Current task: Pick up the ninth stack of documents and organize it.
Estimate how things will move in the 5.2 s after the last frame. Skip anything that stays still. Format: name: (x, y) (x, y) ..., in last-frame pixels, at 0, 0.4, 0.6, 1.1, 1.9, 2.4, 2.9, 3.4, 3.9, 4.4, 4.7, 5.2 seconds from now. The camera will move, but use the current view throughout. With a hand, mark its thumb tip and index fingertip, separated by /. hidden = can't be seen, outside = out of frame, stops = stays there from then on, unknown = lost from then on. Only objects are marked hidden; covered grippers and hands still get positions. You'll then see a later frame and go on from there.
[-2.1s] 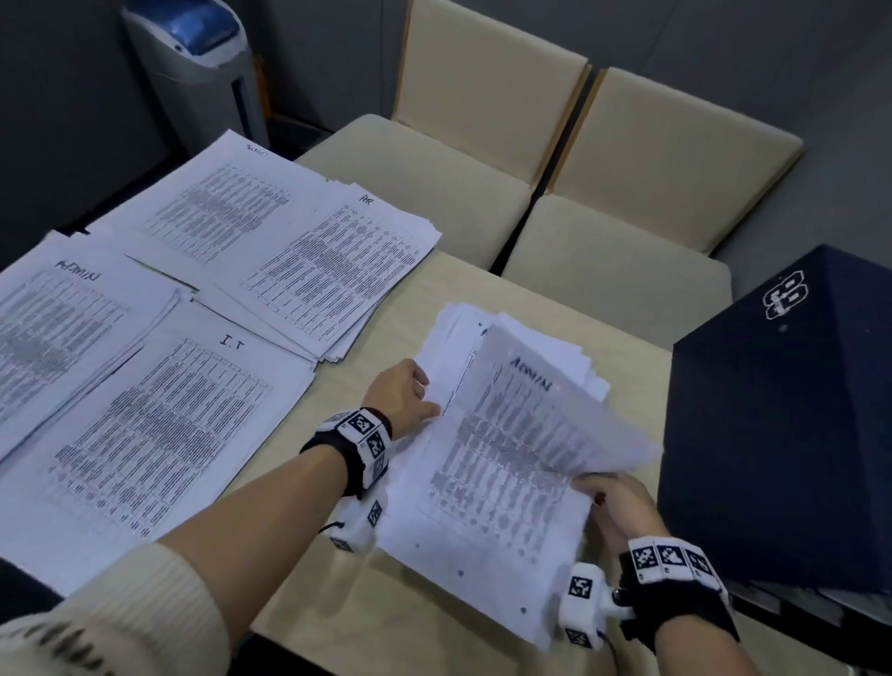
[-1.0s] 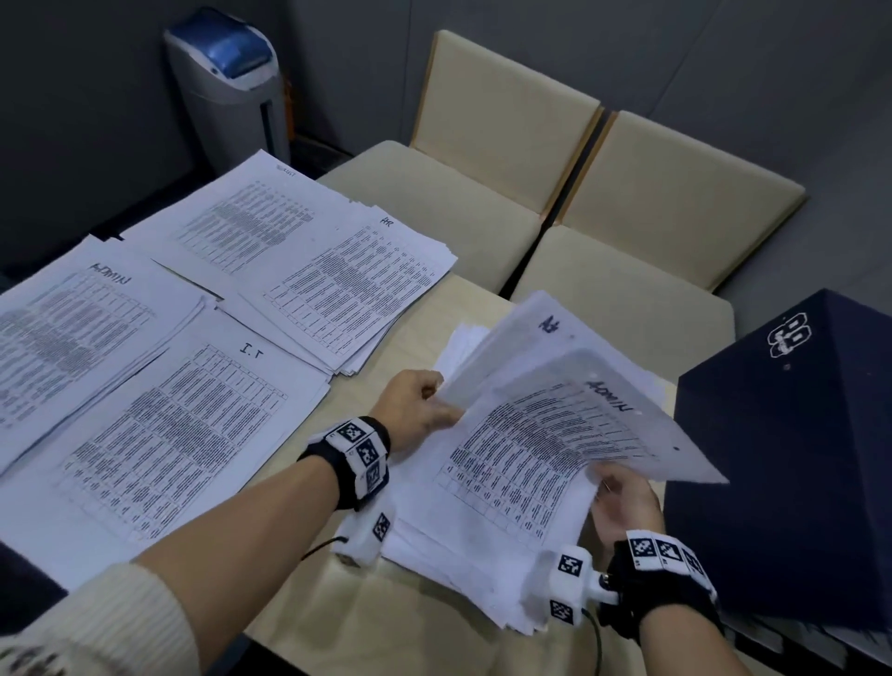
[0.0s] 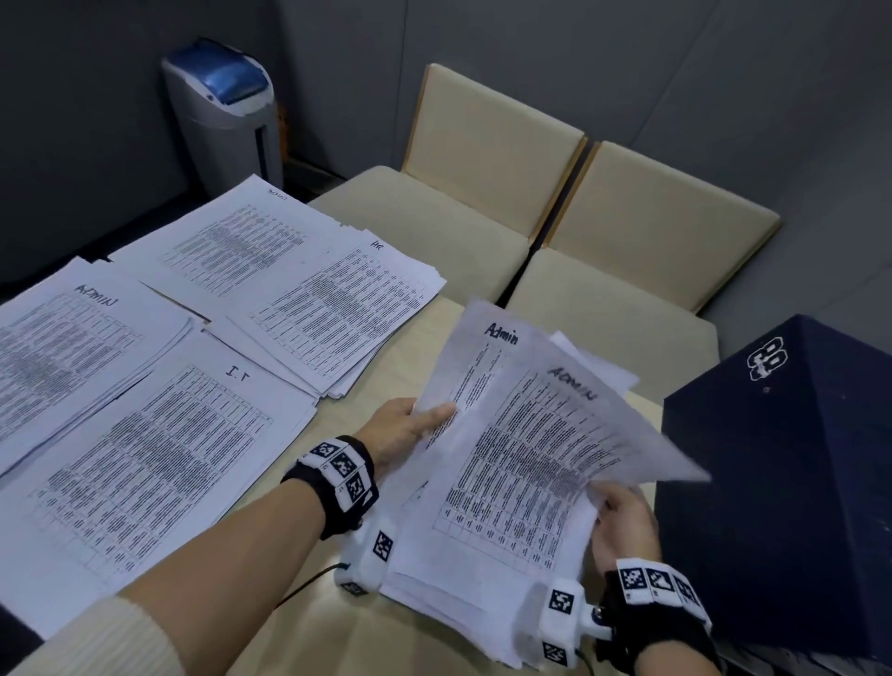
bunch of printed sheets marked ADMIN: (519, 474) (512, 496) (516, 494) (524, 497) (505, 480) (509, 482) (504, 490) (508, 485) (500, 485) (519, 528) (530, 487) (594, 374)
left hand: (462, 405)/(438, 431) (477, 440)/(468, 455) (455, 380)/(466, 429) (423, 437)/(406, 448) (411, 431)/(439, 429) (421, 438)/(409, 441) (455, 405)/(425, 417) (458, 400)/(427, 409) (418, 451)/(466, 465) (463, 427)/(443, 421) (494, 408)/(475, 424) (542, 367)/(525, 373)
right hand: (588, 484)/(597, 478) (586, 500)/(594, 494) (596, 488)/(594, 478) (614, 520)/(615, 501) (596, 481)/(590, 471) (585, 494)/(582, 484) (588, 501)/(595, 490) (591, 493)/(603, 496) (591, 491)/(594, 493) (607, 545)/(613, 553) (591, 524)/(594, 532) (665, 390)/(653, 381)

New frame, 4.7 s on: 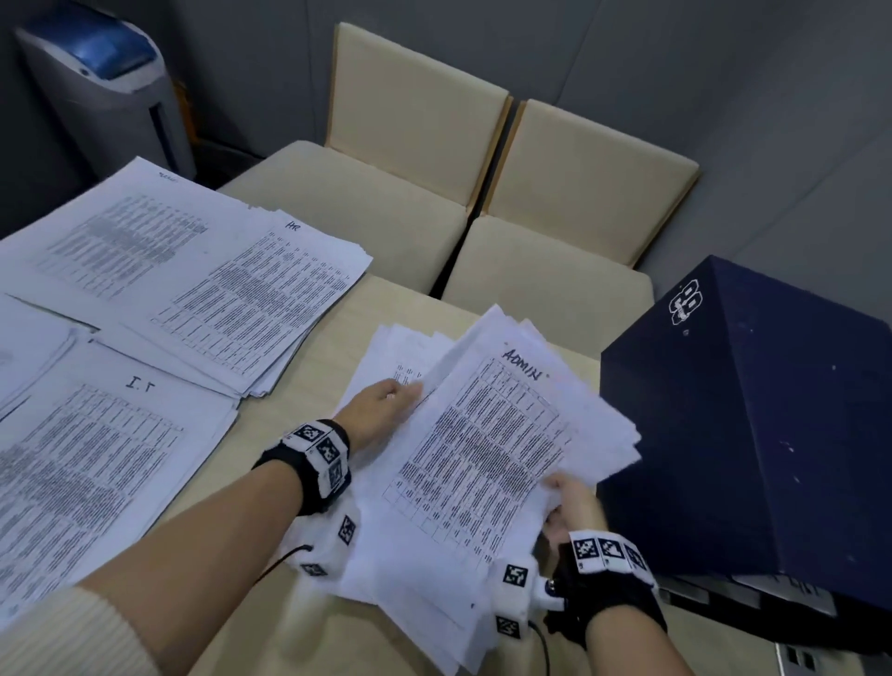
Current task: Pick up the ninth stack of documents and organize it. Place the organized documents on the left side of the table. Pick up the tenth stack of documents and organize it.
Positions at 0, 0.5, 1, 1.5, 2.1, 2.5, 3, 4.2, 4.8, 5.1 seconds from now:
bunch of printed sheets marked ADMIN: (477, 457) (522, 336) (455, 383) (328, 337) outside outside stops
bunch of printed HR sheets: hidden (442, 417) (442, 417) (442, 417) (442, 417) (442, 417) (442, 417) (435, 451) (479, 467) (459, 471)
left hand: (426, 384)/(412, 403) (456, 336)/(441, 345) (363, 385)/(369, 375) (185, 362)/(197, 356) outside outside (215, 360)/(204, 373) (367, 426)/(334, 427) (374, 433)/(357, 437) (362, 458)/(381, 448)
right hand: (536, 484)/(540, 491) (586, 344)/(578, 337) (493, 372)/(486, 378) (367, 352)/(383, 349) (212, 429)/(231, 446) (219, 446)/(211, 443) (430, 471)/(424, 477) (493, 446)/(506, 471) (529, 485)/(527, 478) (501, 468)/(509, 466)

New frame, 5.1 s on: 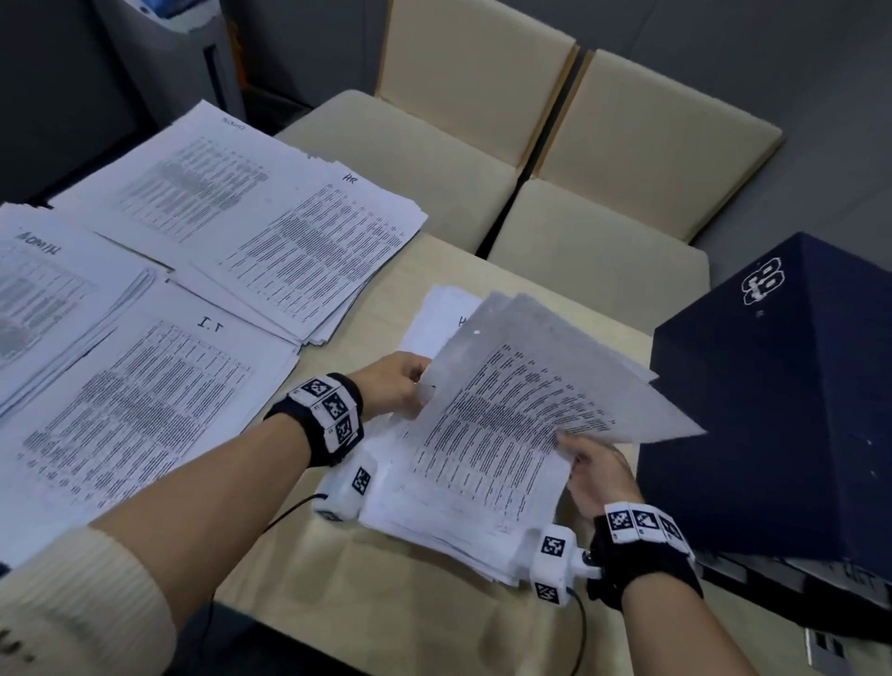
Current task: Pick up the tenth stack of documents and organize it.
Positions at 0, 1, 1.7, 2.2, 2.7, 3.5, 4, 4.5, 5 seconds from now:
bunch of printed HR sheets: (505, 432) (486, 432) (498, 465) (505, 427) (495, 431) (485, 413) (516, 414) (554, 248) (447, 279)
left hand: (418, 411)/(436, 403) (394, 385)/(409, 393) (396, 376)/(389, 386) (415, 346)/(402, 366) (402, 364)/(416, 361) (414, 383)/(446, 381) (437, 376)/(456, 361) (479, 213)/(466, 221) (381, 294)/(371, 312)
right hand: (549, 433)/(554, 433) (551, 437)/(550, 431) (590, 455)/(614, 451) (571, 447)/(570, 438) (573, 440)/(577, 427) (568, 412)/(568, 415) (564, 402)/(555, 402) (590, 301)/(591, 290) (514, 281)/(507, 278)

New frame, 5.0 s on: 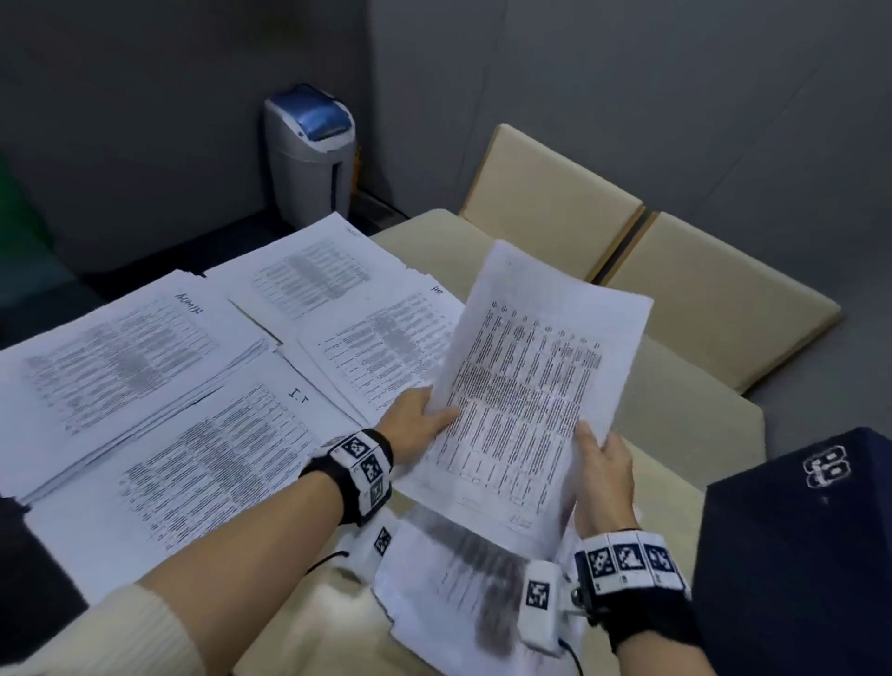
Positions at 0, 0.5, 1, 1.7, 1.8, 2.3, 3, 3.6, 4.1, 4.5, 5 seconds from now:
bunch of printed HR sheets: (519, 404) (400, 332) (390, 337) stops
bunch of printed sheets marked TASKLIST: (474, 578) (474, 578) (474, 578) (474, 578) (474, 578) (558, 553) (530, 583) (550, 559) (544, 568) (535, 580) (525, 613)
left hand: (462, 409)/(450, 423) (362, 308)/(356, 311) (445, 396)/(437, 403) (466, 482)/(450, 475) (470, 482)/(453, 477) (472, 474)/(453, 486) (510, 489)/(480, 453) (489, 444)/(488, 457) (502, 441)/(498, 461) (518, 463)/(515, 493) (465, 492)/(450, 493)
right hand: (583, 422)/(575, 416) (542, 491)/(549, 501) (566, 523)/(578, 566) (573, 548)/(592, 562) (567, 544)/(592, 559) (625, 585)/(621, 578) (607, 592)/(607, 582) (613, 577)/(616, 564) (611, 571)/(613, 550) (613, 576)/(612, 559) (650, 623)/(633, 610)

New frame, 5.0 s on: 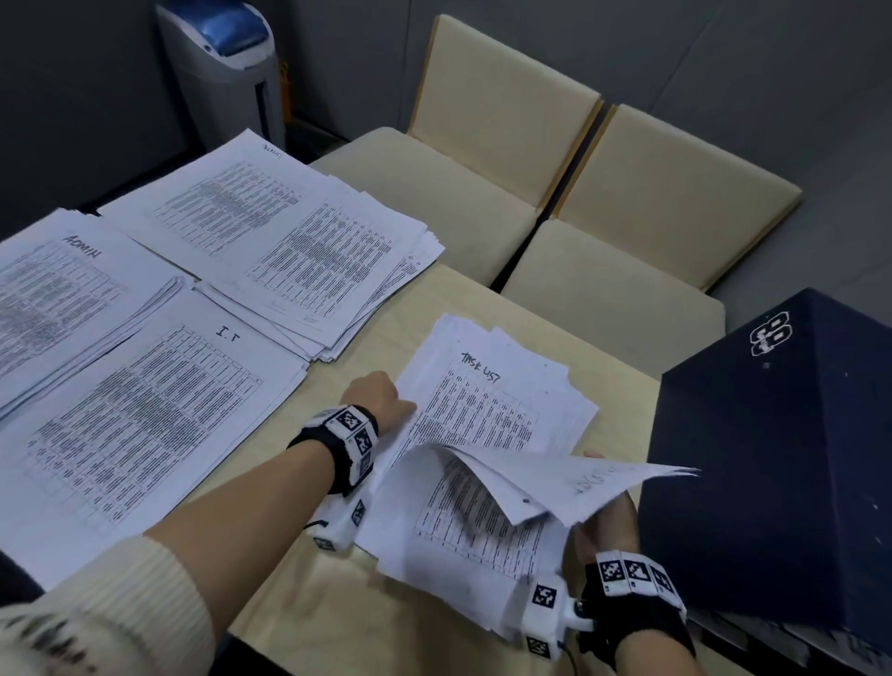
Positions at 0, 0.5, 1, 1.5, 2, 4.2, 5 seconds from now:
bunch of printed sheets marked TASKLIST: (485, 509) (495, 489) (501, 495) (513, 484) (481, 475) (475, 480) (479, 466)
left hand: (412, 405)/(396, 408) (429, 375)/(389, 400) (418, 437)/(453, 431) (396, 403)/(384, 410) (416, 377)/(381, 394) (409, 386)/(394, 399) (447, 365)/(437, 398)
right hand: (600, 499)/(586, 491) (575, 483)/(582, 480) (568, 486)/(581, 483) (584, 489)/(597, 485) (567, 474)/(579, 466) (589, 468)/(579, 467) (560, 467)/(577, 470)

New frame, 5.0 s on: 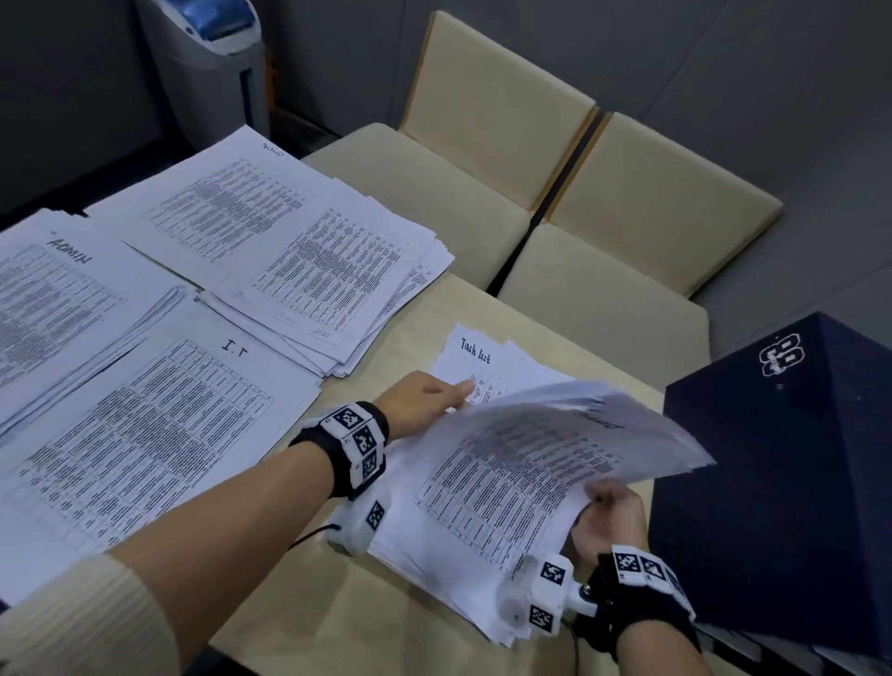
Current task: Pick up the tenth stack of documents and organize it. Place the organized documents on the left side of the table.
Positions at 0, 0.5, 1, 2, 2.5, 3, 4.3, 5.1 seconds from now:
bunch of printed sheets marked TASKLIST: (505, 488) (506, 497) (518, 478) (512, 487) (580, 301) (544, 378) hidden (222, 201)
left hand: (474, 386)/(461, 418) (405, 400)/(397, 399) (426, 386)/(394, 401) (421, 412)/(436, 372) (512, 283)/(471, 324) (517, 341)/(488, 337) unknown
right hand: (584, 488)/(601, 491) (597, 493)/(605, 498) (592, 498)/(610, 491) (596, 485)/(618, 486) (632, 320)/(632, 315) (575, 397)/(585, 386) unknown

